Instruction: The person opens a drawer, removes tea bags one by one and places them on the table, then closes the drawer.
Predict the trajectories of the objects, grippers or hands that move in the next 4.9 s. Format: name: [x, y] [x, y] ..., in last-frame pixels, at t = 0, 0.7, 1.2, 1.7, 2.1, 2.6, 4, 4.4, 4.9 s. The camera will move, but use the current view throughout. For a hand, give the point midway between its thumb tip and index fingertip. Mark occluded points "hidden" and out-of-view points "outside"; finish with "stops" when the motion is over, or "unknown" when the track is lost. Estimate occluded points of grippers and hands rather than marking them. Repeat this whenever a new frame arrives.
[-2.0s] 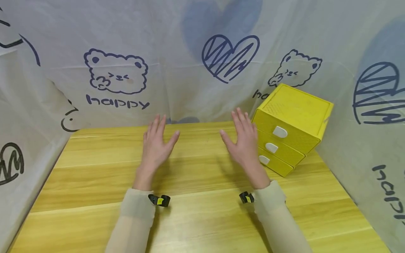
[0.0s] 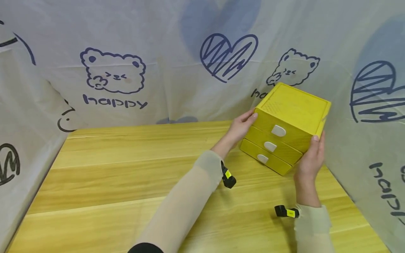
yellow three-drawer cabinet: [285, 125] [276, 125] [253, 123] [232, 122] [215, 121] [198, 123] [188, 118] stops
yellow drawer with white handle: [280, 131] [272, 132] [252, 133] [231, 133] [215, 133] [199, 134] [189, 128] stops
left hand: [251, 111] [242, 113] [222, 117] [201, 121] [185, 124] [167, 128] [157, 122] [153, 118] [154, 113]
right hand: [313, 131] [305, 130] [281, 125] [260, 123] [244, 120] [227, 119] [217, 112] [217, 114] [204, 125]

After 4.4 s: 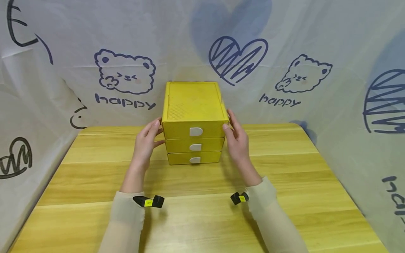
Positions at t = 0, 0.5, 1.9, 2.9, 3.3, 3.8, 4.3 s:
yellow drawer with white handle: [196, 131] [196, 131] [194, 130] [195, 131] [196, 134] [196, 137] [196, 140]
right hand: [224, 117] [210, 128] [191, 132] [192, 133] [192, 136] [194, 141] [194, 146]

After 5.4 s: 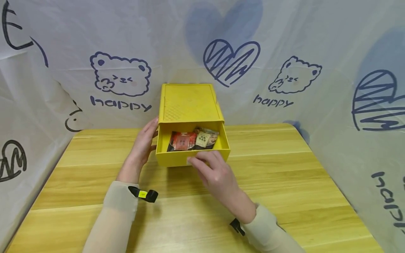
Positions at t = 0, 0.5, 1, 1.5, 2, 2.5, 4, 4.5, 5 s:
right hand: [190, 159] [190, 162] [201, 154] [198, 144] [192, 141] [188, 145] [180, 149] [179, 148] [181, 145]

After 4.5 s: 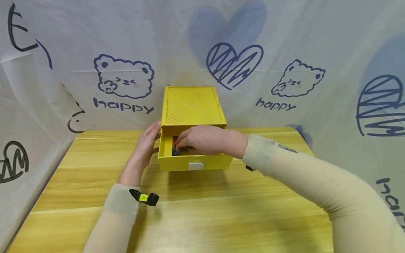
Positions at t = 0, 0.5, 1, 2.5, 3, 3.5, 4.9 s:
red and black tea bag: [178, 146] [178, 145] [180, 143] [190, 137] [199, 129] [214, 117] [237, 124]
right hand: [181, 151] [183, 148] [182, 142] [200, 137] [206, 132] [218, 123] [237, 128]

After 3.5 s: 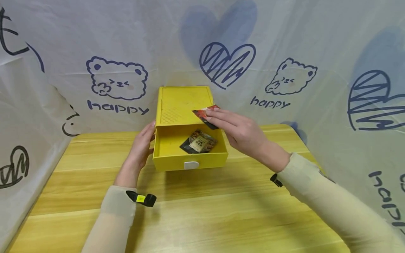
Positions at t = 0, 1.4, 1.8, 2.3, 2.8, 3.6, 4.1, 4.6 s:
red and black tea bag: [207, 116] [231, 122] [229, 130] [228, 138] [229, 142] stops
right hand: [211, 122] [232, 127] [230, 132] [227, 138] [225, 142] [223, 145] [223, 144] [229, 135]

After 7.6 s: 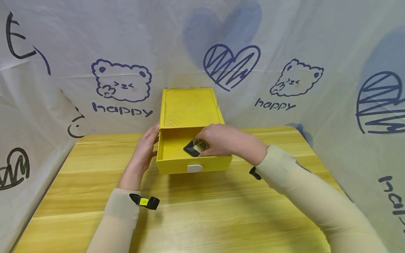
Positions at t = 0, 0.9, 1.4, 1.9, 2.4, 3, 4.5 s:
beige and black tea bag: [199, 146] [196, 148] [198, 147] [198, 147] [198, 146] [197, 143] [209, 138]
right hand: [197, 149] [198, 150] [198, 150] [200, 149] [200, 148] [200, 143] [207, 138]

